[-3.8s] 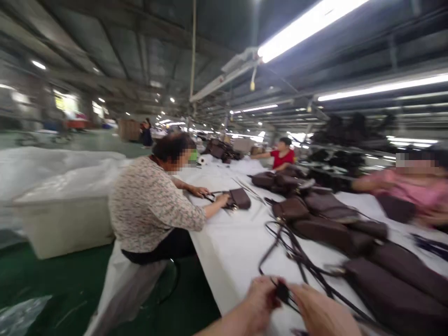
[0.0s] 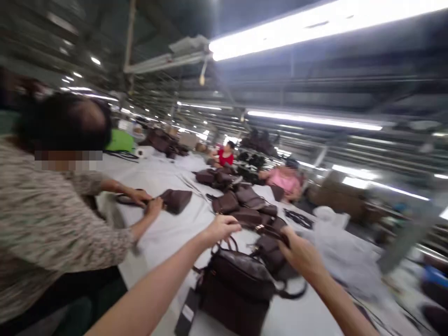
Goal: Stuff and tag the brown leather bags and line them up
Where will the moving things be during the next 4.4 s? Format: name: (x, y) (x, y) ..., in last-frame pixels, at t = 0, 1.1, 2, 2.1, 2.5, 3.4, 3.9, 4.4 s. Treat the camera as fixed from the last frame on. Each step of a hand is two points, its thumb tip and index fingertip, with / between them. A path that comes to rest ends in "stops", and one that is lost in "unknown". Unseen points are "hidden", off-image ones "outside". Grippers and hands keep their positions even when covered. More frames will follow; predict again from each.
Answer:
brown leather handbag with strap: (234, 294) (264, 304) (260, 305) (262, 306) (251, 299) (257, 310) (251, 293) (251, 306)
black hang tag: (187, 314) (210, 312) (208, 308) (209, 309) (197, 306) (203, 314) (196, 307) (194, 314)
left hand: (245, 223)/(243, 226) (258, 247)/(254, 240) (263, 218)/(257, 219) (263, 219)/(257, 219) (249, 222)/(248, 222) (259, 218)/(259, 212) (227, 199)/(222, 193) (239, 209)/(248, 204)
right hand: (285, 242)/(286, 238) (373, 278)/(373, 287) (276, 229)/(271, 236) (272, 222)/(271, 235) (347, 267)/(350, 284) (258, 223)/(257, 228) (319, 286)/(315, 296) unknown

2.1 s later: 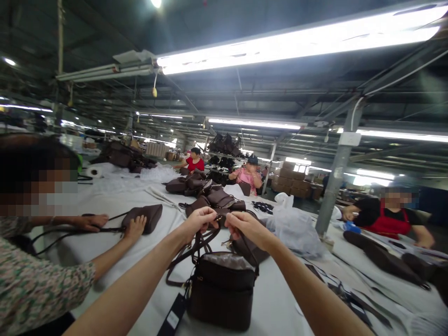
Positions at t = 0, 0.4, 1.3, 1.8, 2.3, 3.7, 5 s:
brown leather handbag with strap: (222, 292) (218, 291) (217, 297) (215, 285) (216, 297) (215, 296) (209, 289)
black hang tag: (174, 316) (167, 323) (167, 324) (165, 323) (162, 331) outside hidden
left hand: (218, 216)/(215, 217) (208, 222)/(209, 222) (215, 216)/(214, 211) (189, 205)/(184, 200) (200, 212)/(206, 205) (201, 243)/(204, 246) (225, 239)/(224, 234)
right hand: (224, 216)/(226, 227) (283, 236)/(287, 249) (211, 219)/(214, 225) (263, 257)/(263, 266) unknown

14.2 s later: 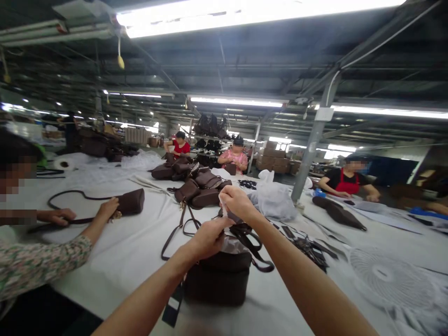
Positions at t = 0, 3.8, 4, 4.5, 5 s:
left hand: (221, 236)/(234, 225) (222, 291)/(222, 296) (217, 286)/(214, 280) (220, 259)/(224, 250) (207, 246)/(218, 246)

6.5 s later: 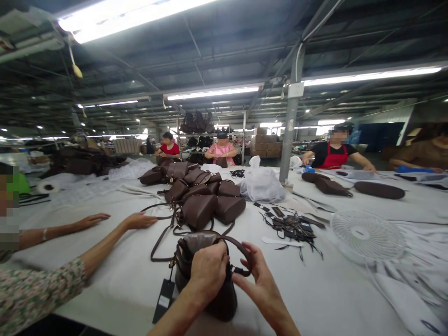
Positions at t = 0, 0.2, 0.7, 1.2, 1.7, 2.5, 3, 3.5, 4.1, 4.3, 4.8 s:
brown leather handbag with strap: (204, 280) (208, 283) (209, 286) (219, 289) (232, 281) (240, 288) (238, 288) (249, 299) (249, 306) stops
black hang tag: (164, 301) (165, 299) (165, 297) (165, 294) (184, 312) hidden hidden hidden hidden hidden hidden
left hand: (224, 254)/(225, 259) (224, 253)/(225, 261) (206, 241)/(208, 247) (213, 246)/(212, 253) (205, 241)/(212, 238) (244, 293)/(243, 287) (238, 274)/(240, 266) (243, 277)/(255, 246) (249, 267)/(257, 256) (251, 265)/(257, 263) (252, 263)/(254, 267)
right hand: (233, 270)/(238, 248) (221, 275)/(227, 258) (222, 266)/(226, 266) (234, 271)/(239, 271) (254, 264)/(256, 263) (258, 259)/(248, 247) (256, 234)/(258, 241) (267, 250)/(271, 255) (259, 260)/(260, 259) (257, 262)/(257, 263) (268, 271)/(267, 276)

